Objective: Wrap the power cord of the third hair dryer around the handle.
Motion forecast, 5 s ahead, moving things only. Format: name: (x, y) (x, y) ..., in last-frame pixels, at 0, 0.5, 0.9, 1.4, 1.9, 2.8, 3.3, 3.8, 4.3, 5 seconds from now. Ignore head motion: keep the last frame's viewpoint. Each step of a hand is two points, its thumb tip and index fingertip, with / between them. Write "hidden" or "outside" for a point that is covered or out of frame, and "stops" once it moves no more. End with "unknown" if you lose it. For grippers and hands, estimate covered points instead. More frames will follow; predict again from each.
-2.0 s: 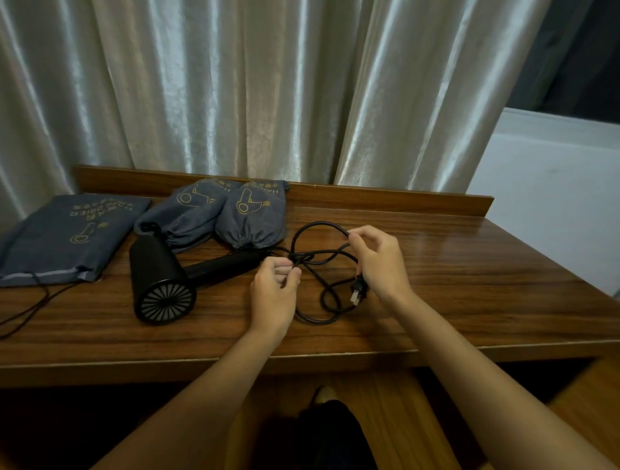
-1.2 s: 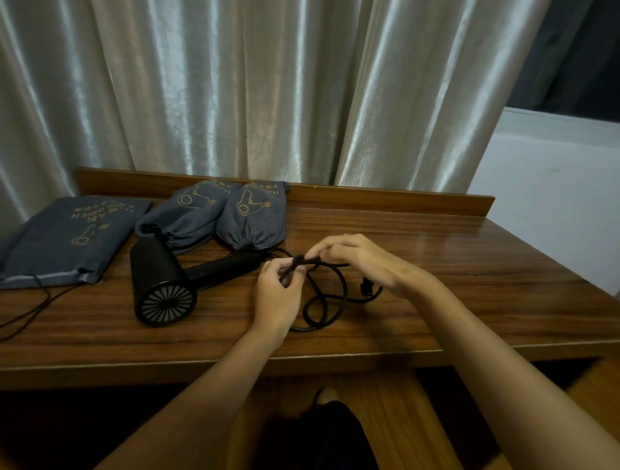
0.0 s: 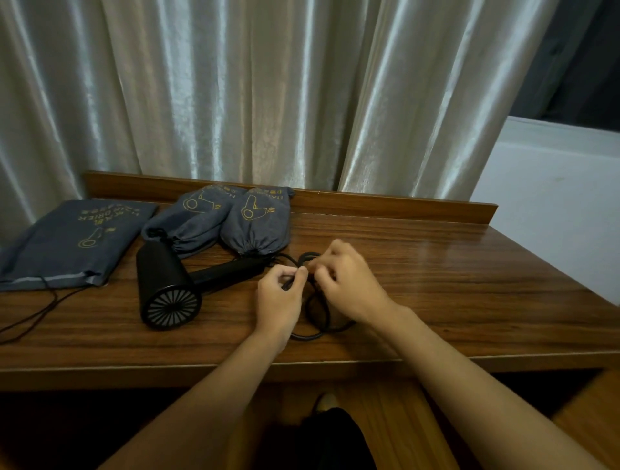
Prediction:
black power cord with plug: (315, 296) (329, 287) (334, 284) (332, 284) (340, 289) (335, 287) (333, 290) (328, 292) (332, 296) (333, 289)
left hand: (303, 266)/(305, 275) (306, 268)/(306, 278) (308, 272)/(304, 284) (303, 271)/(300, 280) (309, 271)/(311, 279) (298, 280)/(296, 261) (284, 273)/(290, 270) (282, 272)/(289, 268) (282, 272)/(290, 267) (319, 271)/(325, 267)
right hand: (318, 263)/(311, 266) (312, 241)/(312, 251) (334, 220)/(331, 228) (381, 244)/(376, 233) (359, 243)/(350, 252) (390, 262)/(387, 238) (381, 271)/(370, 262) (374, 285)/(372, 266) (379, 295)/(373, 293) (350, 290)/(347, 271)

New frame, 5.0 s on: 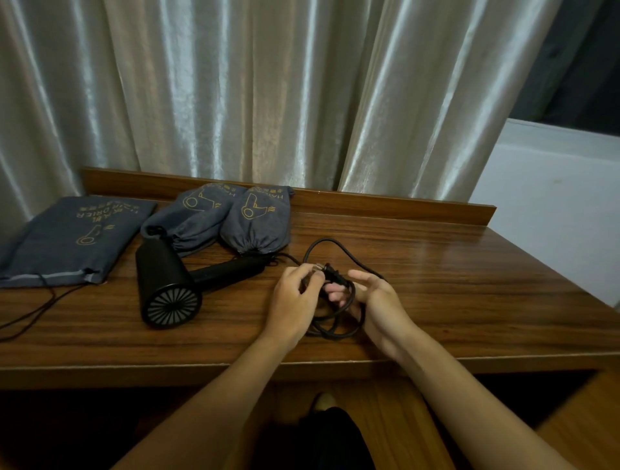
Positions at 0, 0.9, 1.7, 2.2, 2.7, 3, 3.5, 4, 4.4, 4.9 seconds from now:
black folding hair dryer: (172, 279) (172, 279) (172, 279) (172, 279) (172, 279) (172, 279) (172, 279) (172, 279) (176, 281) (188, 268)
black power cord with plug: (334, 289) (342, 279) (384, 296) (387, 296) (409, 284) (410, 284) (411, 274) (404, 268) stops
left hand: (320, 270)/(327, 267) (301, 260)/(313, 265) (305, 280)/(316, 257) (331, 295)/(329, 275) (334, 294)/(333, 271) (335, 293)/(334, 268) (333, 296)/(331, 275) (318, 283)/(323, 265) (156, 246)/(126, 283) (188, 259)/(166, 269)
right hand: (351, 290)/(348, 271) (335, 226)/(342, 220) (495, 275)/(509, 284) (524, 278)/(524, 289) (574, 281)/(581, 284) (564, 282)/(569, 297) (408, 268)/(404, 282) (422, 238)/(420, 228) (234, 269)/(241, 283) (252, 245)/(245, 258)

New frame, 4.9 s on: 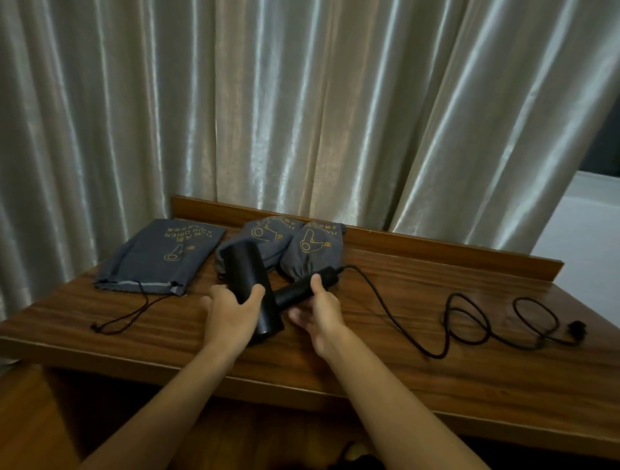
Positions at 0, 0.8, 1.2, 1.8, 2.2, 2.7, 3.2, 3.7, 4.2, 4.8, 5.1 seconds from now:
black folding hair dryer: (256, 292) (301, 288) (306, 283) (310, 236) (354, 274) (350, 293) (344, 304) (310, 259) (273, 244) (329, 269) (326, 264)
black power cord with plug: (465, 322) (465, 322) (464, 316) (452, 299) (524, 315) (436, 311) (432, 326) (398, 298) (412, 294) (406, 224) (424, 267)
left hand: (258, 284)/(237, 290) (304, 263)/(300, 266) (303, 254)/(308, 269) (299, 218)/(291, 227) (359, 262)/(348, 248) (353, 268)/(352, 267) (345, 277)/(346, 290) (291, 239)/(294, 255) (270, 226)/(247, 235) (337, 256)/(315, 246) (321, 246)/(308, 253)
right hand: (311, 277)/(303, 288) (340, 263)/(337, 274) (380, 290)/(377, 299) (381, 324)/(375, 309) (378, 264)/(391, 262) (389, 252)/(402, 244) (405, 240)/(390, 281) (399, 307)/(388, 329) (433, 322)/(416, 303) (447, 205)/(434, 200) (419, 228)/(401, 231)

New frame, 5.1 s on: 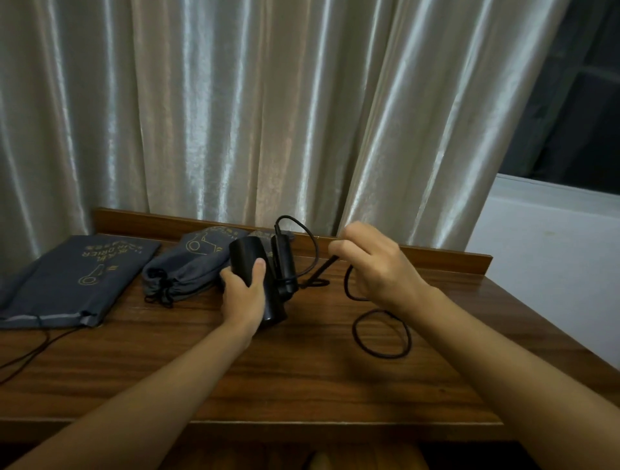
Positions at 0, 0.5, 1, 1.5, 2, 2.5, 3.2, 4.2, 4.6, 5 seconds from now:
black folding hair dryer: (263, 277) (261, 284) (245, 290) (294, 305) (296, 335) (283, 307) (270, 271) (257, 276) (267, 278) (286, 313)
black power cord with plug: (347, 281) (323, 288) (332, 299) (338, 267) (370, 274) (357, 260) (355, 258) (304, 283) (288, 276) (299, 268)
left hand: (257, 259)/(244, 267) (249, 265)/(236, 278) (225, 275)/(223, 302) (305, 291)/(296, 273) (295, 313)/(298, 295) (292, 291)/(281, 276) (263, 252)/(246, 260) (232, 257)/(209, 252) (259, 254)/(245, 232) (299, 289)/(283, 261)
right hand: (348, 237)/(330, 242) (309, 221)/(303, 232) (348, 265)/(328, 263) (346, 169)/(333, 171) (380, 197)/(371, 204) (396, 155)/(383, 161) (344, 172)/(326, 172) (310, 208)/(307, 221) (313, 196)/(301, 210) (327, 217)/(320, 210)

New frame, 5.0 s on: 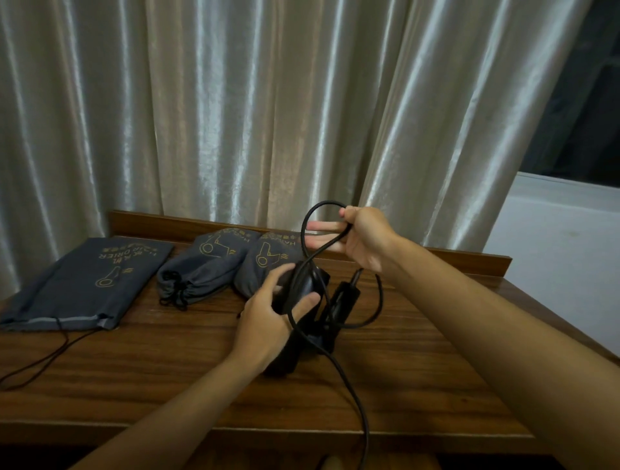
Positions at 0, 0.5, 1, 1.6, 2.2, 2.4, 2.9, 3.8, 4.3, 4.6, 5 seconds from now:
black folding hair dryer: (302, 318) (300, 321) (299, 329) (277, 287) (252, 258) (251, 261) (285, 288) (262, 237) (256, 257) (292, 313) (297, 269)
black power cord with plug: (315, 271) (310, 272) (299, 277) (326, 286) (317, 292) (315, 297) (369, 326) (336, 247) (319, 283) (329, 294) (334, 276)
left hand: (316, 294)/(298, 265) (297, 274)/(293, 286) (315, 295)/(300, 300) (275, 242)/(287, 259) (241, 223)/(238, 242) (240, 216)/(234, 245) (303, 250)/(279, 256) (261, 202)/(260, 218) (272, 232)/(234, 227) (324, 280)/(310, 270) (297, 219)/(311, 240)
right hand: (343, 219)/(336, 213) (333, 217)/(326, 211) (326, 211)/(318, 208) (359, 252)/(352, 257) (345, 295)/(305, 246) (340, 294)/(301, 256) (301, 247)/(299, 240) (331, 254)/(335, 279) (333, 278)/(327, 291) (340, 235)/(361, 228) (352, 253)/(357, 267)

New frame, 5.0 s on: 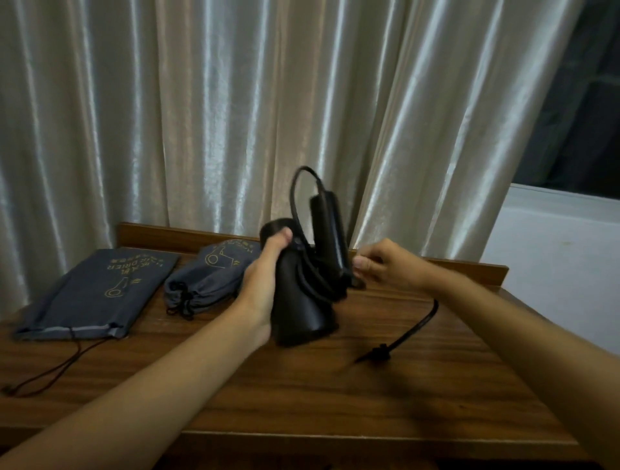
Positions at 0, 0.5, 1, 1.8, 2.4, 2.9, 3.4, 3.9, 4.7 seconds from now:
black folding hair dryer: (300, 279) (265, 269) (302, 330) (250, 280) (301, 326) (305, 329) (273, 315) (284, 326) (283, 332)
black power cord with plug: (334, 286) (326, 290) (332, 326) (289, 297) (330, 314) (335, 333) (306, 313) (316, 322) (310, 331)
left hand: (300, 233)/(313, 252) (276, 237)/(244, 244) (330, 292)/(329, 290) (251, 247)/(223, 257) (322, 295)/(303, 283) (313, 291)/(306, 282) (274, 275)/(264, 275) (291, 284)/(276, 281) (290, 290)/(264, 295)
right hand: (351, 264)/(357, 277) (350, 296)/(344, 301) (364, 241)/(368, 241) (318, 317)/(304, 298) (315, 237)/(333, 258) (341, 280)/(337, 292) (345, 292)/(344, 297) (333, 268)/(326, 270) (298, 301)/(306, 277)

